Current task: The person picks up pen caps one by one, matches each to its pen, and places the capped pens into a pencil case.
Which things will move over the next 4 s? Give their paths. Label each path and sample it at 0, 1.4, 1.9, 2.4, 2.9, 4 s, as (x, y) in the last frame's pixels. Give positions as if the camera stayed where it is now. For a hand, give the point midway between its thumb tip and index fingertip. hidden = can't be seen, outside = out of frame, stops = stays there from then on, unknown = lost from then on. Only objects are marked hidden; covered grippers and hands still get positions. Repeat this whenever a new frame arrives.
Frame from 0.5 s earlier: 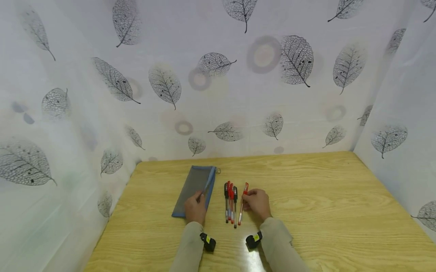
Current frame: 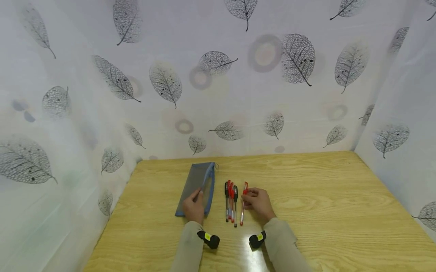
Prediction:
red capped pen: (244, 203) (244, 202) (244, 201) (234, 198) (222, 191) (208, 187)
right hand: (243, 194) (244, 193) (244, 193) (232, 188) (221, 181) (205, 179)

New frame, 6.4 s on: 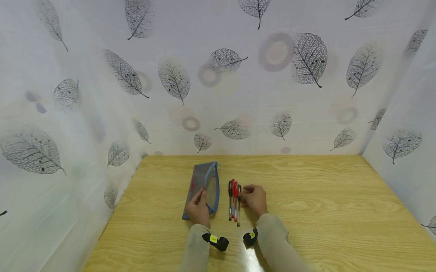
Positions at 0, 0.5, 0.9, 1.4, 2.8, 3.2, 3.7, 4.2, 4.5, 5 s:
black capped pen: (239, 206) (243, 206) (245, 205) (246, 206) (249, 202) (248, 201) (231, 196) (218, 188) (215, 189) (208, 194)
right hand: (241, 192) (244, 194) (246, 195) (246, 195) (248, 190) (248, 189) (231, 184) (217, 178) (214, 181) (212, 183)

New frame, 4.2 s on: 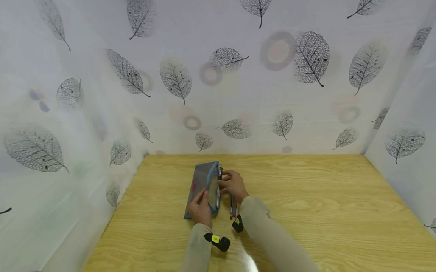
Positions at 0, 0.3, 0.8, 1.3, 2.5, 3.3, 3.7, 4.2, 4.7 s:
black capped pen: (219, 187) (216, 188) (209, 193) hidden hidden hidden hidden hidden hidden
red capped pen: (236, 206) (236, 206) (236, 206) (236, 206) (241, 200) (250, 198) stops
right hand: (219, 177) (215, 180) (213, 182) (226, 177) (242, 189) (250, 187) stops

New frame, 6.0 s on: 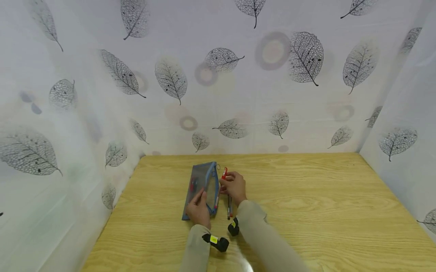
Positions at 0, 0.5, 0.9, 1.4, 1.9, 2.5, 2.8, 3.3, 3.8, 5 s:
red capped pen: (232, 202) (232, 202) (232, 202) (232, 202) (232, 198) (240, 196) stops
right hand: (221, 177) (214, 183) (217, 182) (228, 182) (233, 186) (239, 186) stops

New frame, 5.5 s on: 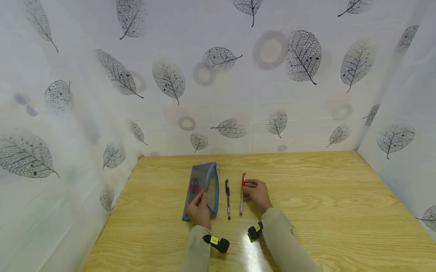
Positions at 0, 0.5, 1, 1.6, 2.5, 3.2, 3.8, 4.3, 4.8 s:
red capped pen: (243, 194) (232, 192) (220, 189) (212, 188) hidden hidden hidden hidden hidden
right hand: (242, 185) (232, 182) (220, 179) (212, 182) (217, 182) (228, 184) stops

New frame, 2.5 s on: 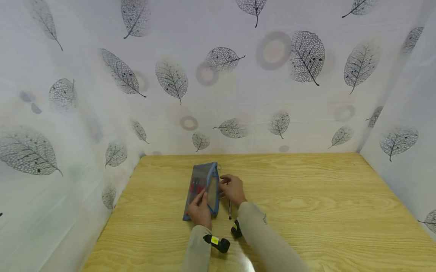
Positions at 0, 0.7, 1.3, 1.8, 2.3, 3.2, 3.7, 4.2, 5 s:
black capped pen: (230, 203) (230, 200) (229, 201) (230, 200) (229, 200) (231, 199) (228, 198) (222, 191) (211, 189)
right hand: (219, 182) (229, 184) (228, 189) (228, 188) (229, 187) (231, 186) (230, 184) (225, 178) (214, 180)

